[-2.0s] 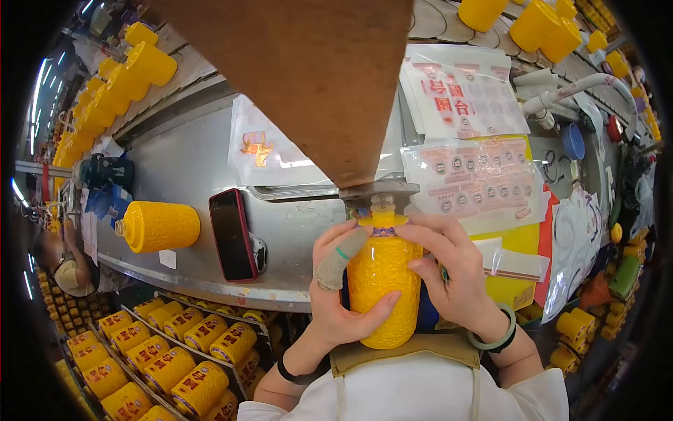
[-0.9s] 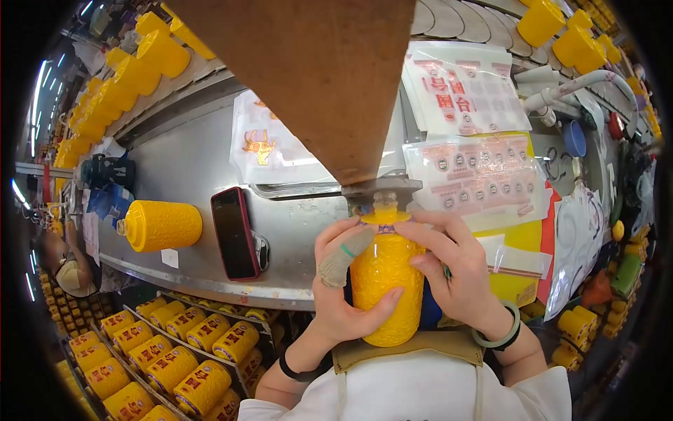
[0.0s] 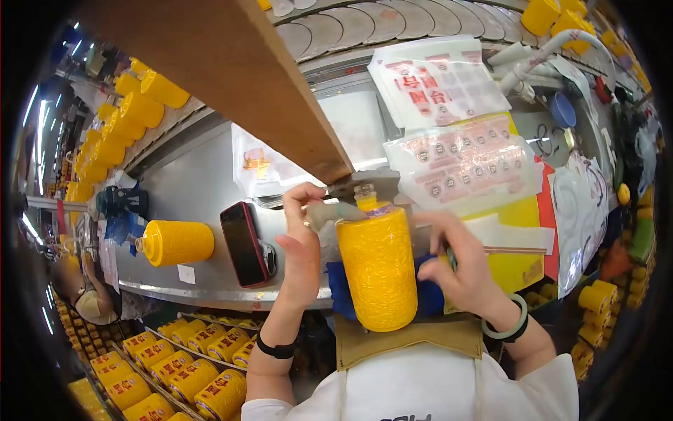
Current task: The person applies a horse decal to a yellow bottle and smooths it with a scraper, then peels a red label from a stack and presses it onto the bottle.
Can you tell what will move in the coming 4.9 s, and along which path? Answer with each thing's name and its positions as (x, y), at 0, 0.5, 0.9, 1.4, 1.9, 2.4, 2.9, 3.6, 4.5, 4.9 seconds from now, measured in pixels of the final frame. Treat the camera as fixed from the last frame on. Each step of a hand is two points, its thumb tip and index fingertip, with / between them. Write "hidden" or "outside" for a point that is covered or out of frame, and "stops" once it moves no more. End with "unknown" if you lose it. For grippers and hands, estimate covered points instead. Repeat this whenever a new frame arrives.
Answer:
yellow textured bottle: (377, 265) (380, 268) (379, 273) (360, 293) (381, 268) (377, 266) (378, 266) stops
small green scraper: (450, 259) (422, 327) hidden hidden hidden hidden hidden (419, 324) hidden hidden
left hand: (271, 235)/(331, 193) (288, 230)/(343, 196) (343, 211)/(350, 191) (336, 290)/(322, 240) (285, 231)/(317, 215) (294, 215)/(338, 201) (282, 225)/(336, 206) (295, 219)/(343, 207) (290, 219)/(343, 203) (308, 221)/(348, 200)
right hand: (416, 266)/(425, 210) (410, 320)/(406, 263) (411, 321)/(396, 268) (404, 320)/(397, 266) (403, 317)/(421, 249) (403, 303)/(412, 241) (400, 309)/(415, 242) (415, 309)/(412, 258) stops

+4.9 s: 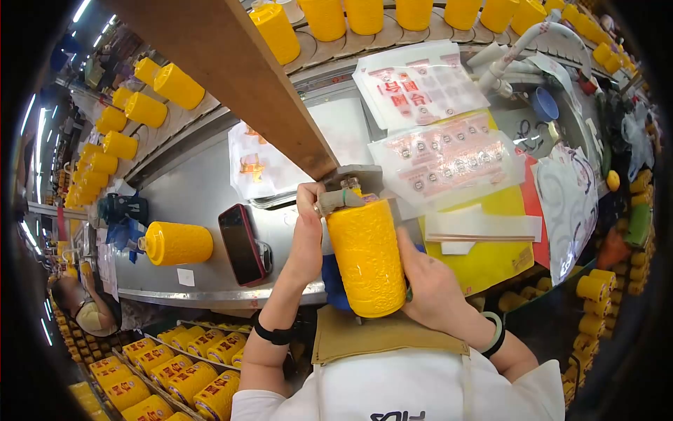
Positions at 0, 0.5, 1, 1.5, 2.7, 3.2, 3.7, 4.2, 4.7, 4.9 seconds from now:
left hand: (298, 208)/(335, 193) (290, 214)/(324, 203) (296, 207)/(330, 195) (299, 207)/(329, 195) (287, 203)/(339, 193) (343, 214)/(362, 191) (283, 212)/(335, 189) (362, 248)/(341, 204) (336, 312)/(317, 280) (320, 333)/(295, 302)
right hand: (401, 292)/(397, 241) (390, 296)/(397, 236) (401, 298)/(389, 245) (403, 283)/(403, 231) (406, 286)/(395, 243) (399, 309)/(376, 262) (396, 302)/(374, 266) (447, 272)/(449, 255) (459, 231)/(458, 212) (449, 234)/(438, 220)

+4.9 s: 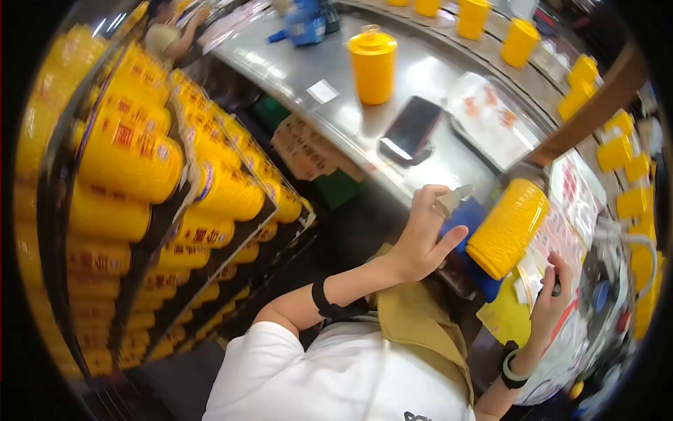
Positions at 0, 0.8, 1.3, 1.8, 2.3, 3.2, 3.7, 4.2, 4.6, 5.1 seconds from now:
small green scraper: (556, 286) (530, 270) (535, 270) (520, 279) (417, 335) (422, 287) (427, 287) (397, 297) (378, 303) (382, 228)
left hand: (464, 232)/(462, 195) (354, 240)/(358, 241) (331, 252)/(339, 250) (362, 214)/(364, 208) (392, 170)/(387, 156) (370, 170)/(368, 161) (352, 263)/(352, 271) (318, 318)/(315, 331) (289, 331)/(293, 342) (337, 250)/(336, 233)
right hand: (547, 270)/(551, 255) (540, 236)/(547, 214) (538, 235)/(543, 215) (529, 249)/(535, 225) (407, 321)/(405, 309) (406, 280)/(405, 267) (413, 283)/(412, 269) (413, 286)/(416, 283) (366, 299)/(369, 292) (368, 223)/(369, 216)

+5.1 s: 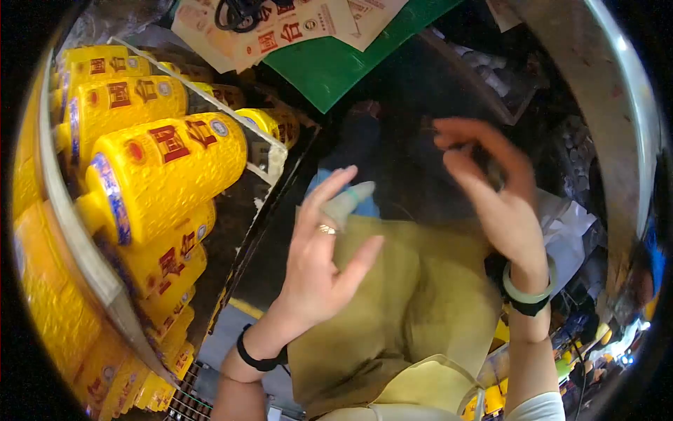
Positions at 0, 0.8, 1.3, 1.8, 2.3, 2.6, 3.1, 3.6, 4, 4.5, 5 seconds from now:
small green scraper: (492, 174) (507, 117) (528, 61) hidden hidden hidden (525, 11) (519, 274) (511, 360) (477, 379) (448, 385)
stack of red-striped decal sheets: hidden hidden hidden hidden hidden hidden hidden (460, 103) (504, 244) (461, 411) outside
left hand: (366, 235)/(354, 189) (182, 252)/(223, 186) (201, 225)/(240, 170) (225, 202)/(267, 155) (234, 188)/(279, 143) (231, 189)/(277, 143) (344, 208)/(345, 152) (422, 250)/(372, 183) (405, 294)/(408, 231) outside unknown
right hand: (448, 158)/(443, 131) (502, 82)/(498, 66) (530, 22)/(524, 20) outside outside outside outside (535, 211)/(531, 189) (526, 331)/(523, 306) (505, 364)/(499, 331) (473, 366)/(459, 337)

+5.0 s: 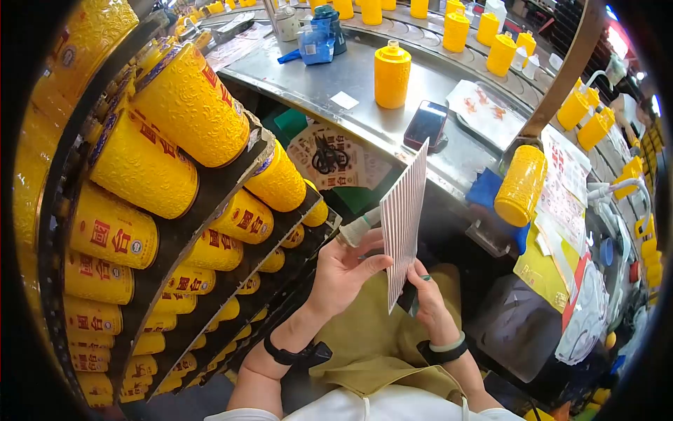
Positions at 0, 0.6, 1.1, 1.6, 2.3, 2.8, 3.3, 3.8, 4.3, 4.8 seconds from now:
small green scraper: (410, 299) (404, 303) (402, 305) (407, 305) (466, 282) (437, 290) (436, 288) (440, 280) (456, 288) (479, 285)
red-striped decal sheet: hidden hidden hidden hidden hidden hidden hidden (398, 239) (422, 267) (451, 244)
stack of red-striped decal sheets: (405, 223) (408, 226) (412, 232) (422, 237) (388, 235) (378, 244) (375, 240) (366, 240) (383, 271) (365, 243)
left hand: (388, 262)/(380, 214) (398, 268)/(386, 209) (399, 262)/(390, 219) (397, 254)/(395, 229) (372, 251)/(365, 227) (390, 260)/(370, 232) (400, 267)/(381, 233) (395, 262)/(374, 231) (376, 276)/(369, 243) (365, 245)/(367, 234)
right hand: (410, 263)/(401, 253) (402, 269)/(391, 261) (399, 270)/(390, 263) (406, 270)/(404, 263) (455, 266)/(456, 255) (414, 278)/(406, 250) (401, 291)/(401, 257) (408, 276)/(408, 246) (443, 282)/(437, 265) (478, 271)/(473, 249)

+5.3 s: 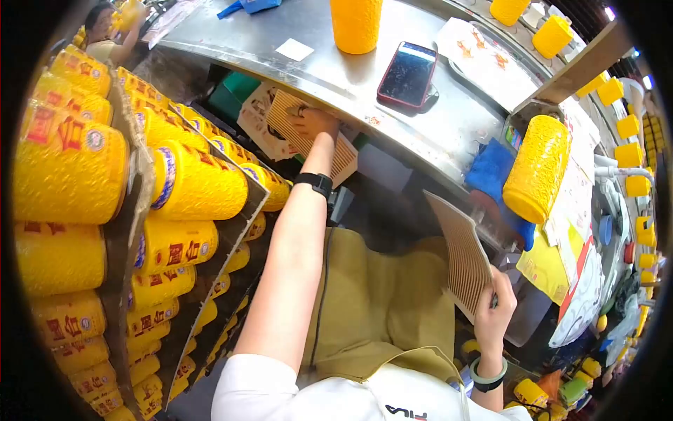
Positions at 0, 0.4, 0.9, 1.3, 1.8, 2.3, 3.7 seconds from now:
small green scraper: (493, 300) (450, 309) hidden hidden hidden hidden hidden
red-striped decal sheet: (463, 253) (423, 262) (427, 288) (424, 297) (420, 267) (419, 265) (630, 316)
red-striped decal sheet: (384, 168) hidden hidden hidden (368, 156) (323, 150) hidden
left hand: (321, 108)/(295, 112) (395, 215)/(397, 201) (391, 207)/(387, 200) (395, 208)/(390, 202) (330, 141)/(327, 138) (294, 136)/(270, 147) (314, 264)/(300, 249)
right hand: (492, 284)/(488, 266) (452, 303)/(444, 284) (429, 320)/(439, 309) (428, 326)/(441, 317) (429, 305)/(425, 291) (432, 306)/(428, 291) (626, 336)/(633, 329)

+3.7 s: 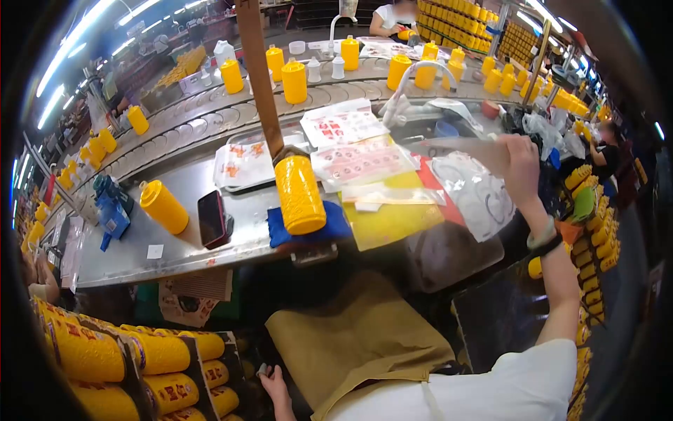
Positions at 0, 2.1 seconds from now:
red-striped decal sheet: (463, 154) (432, 149)
left hand: (277, 367)/(263, 366) (286, 316)/(287, 323)
right hand: (505, 152)/(501, 142) (401, 268)/(403, 270)

